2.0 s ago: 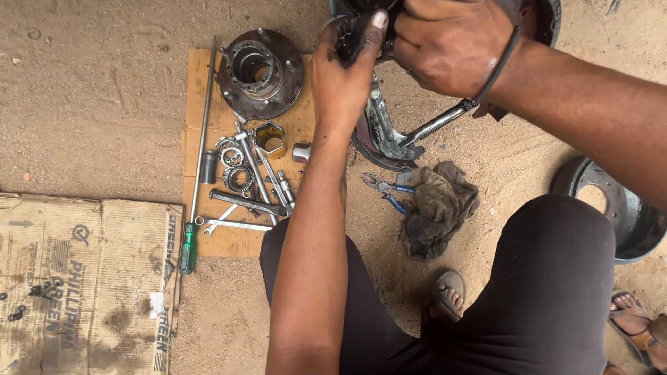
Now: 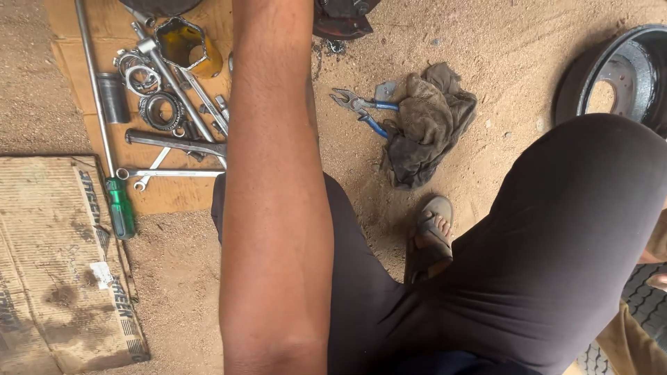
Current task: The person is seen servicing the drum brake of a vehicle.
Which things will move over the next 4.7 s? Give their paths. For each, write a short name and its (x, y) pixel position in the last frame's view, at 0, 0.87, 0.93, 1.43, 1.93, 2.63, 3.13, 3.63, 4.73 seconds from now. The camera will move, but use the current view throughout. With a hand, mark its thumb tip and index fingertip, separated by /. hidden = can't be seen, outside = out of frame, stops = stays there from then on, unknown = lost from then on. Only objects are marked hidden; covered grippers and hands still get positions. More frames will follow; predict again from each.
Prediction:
pair of curved brake shoes linked by adjuster and spring: hidden hidden hidden (360, 2) (404, 21) (385, 2) outside outside (377, 15)

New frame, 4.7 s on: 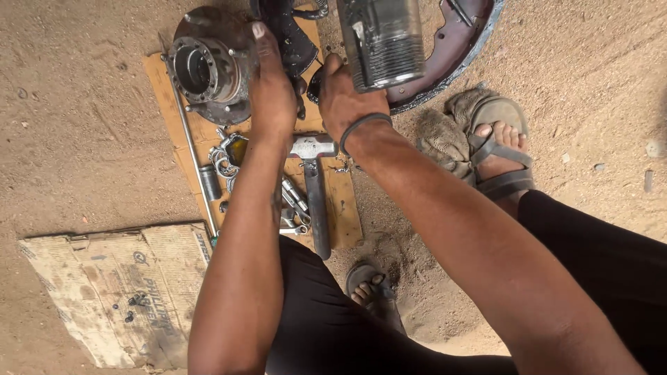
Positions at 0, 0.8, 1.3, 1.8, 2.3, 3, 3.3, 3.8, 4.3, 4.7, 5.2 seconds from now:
pair of curved brake shoes linked by adjuster and spring: (365, 47) (356, 43) (351, 50) (360, 58) (387, 76) (358, 77) (334, 73) (334, 57) (330, 35) (362, 41) (367, 73)
left hand: (254, 32)/(286, 33) (284, 48)/(304, 50) (278, 48)/(300, 49) (248, 16)/(284, 47) (281, 48)/(282, 43) (265, 44)/outside (254, 15)/outside (262, 30)/(253, 12) (261, 35)/(251, 21) (258, 26)/(237, 7) (318, 112)/(272, 35)
right hand: (335, 89)/(341, 69) (317, 72)/(330, 61) (322, 99)/(330, 61) (332, 119)/(338, 84) (389, 173)/(382, 119) (329, 186)/(348, 145) (279, 161)/(309, 125) (273, 131)/(298, 101) (322, 124)/(331, 84) (418, 112)/(429, 62) (473, 92)/(470, 69)

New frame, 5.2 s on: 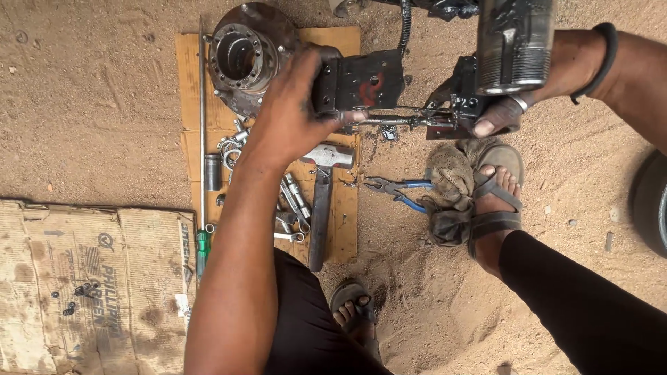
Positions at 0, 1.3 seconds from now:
left hand: (352, 126)/(331, 54) (279, 60)/(292, 47)
right hand: (485, 134)/(482, 116) (488, 49)/(492, 57)

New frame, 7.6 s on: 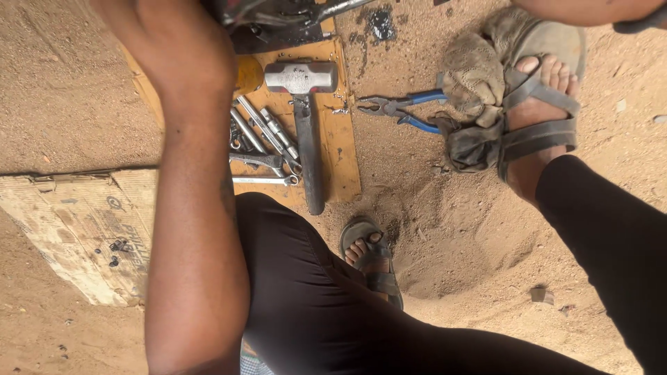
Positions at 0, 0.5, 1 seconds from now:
pair of curved brake shoes linked by adjuster and spring: (302, 19) (368, 26) (379, 43)
left hand: outside (301, 54)/outside (258, 41)/outside

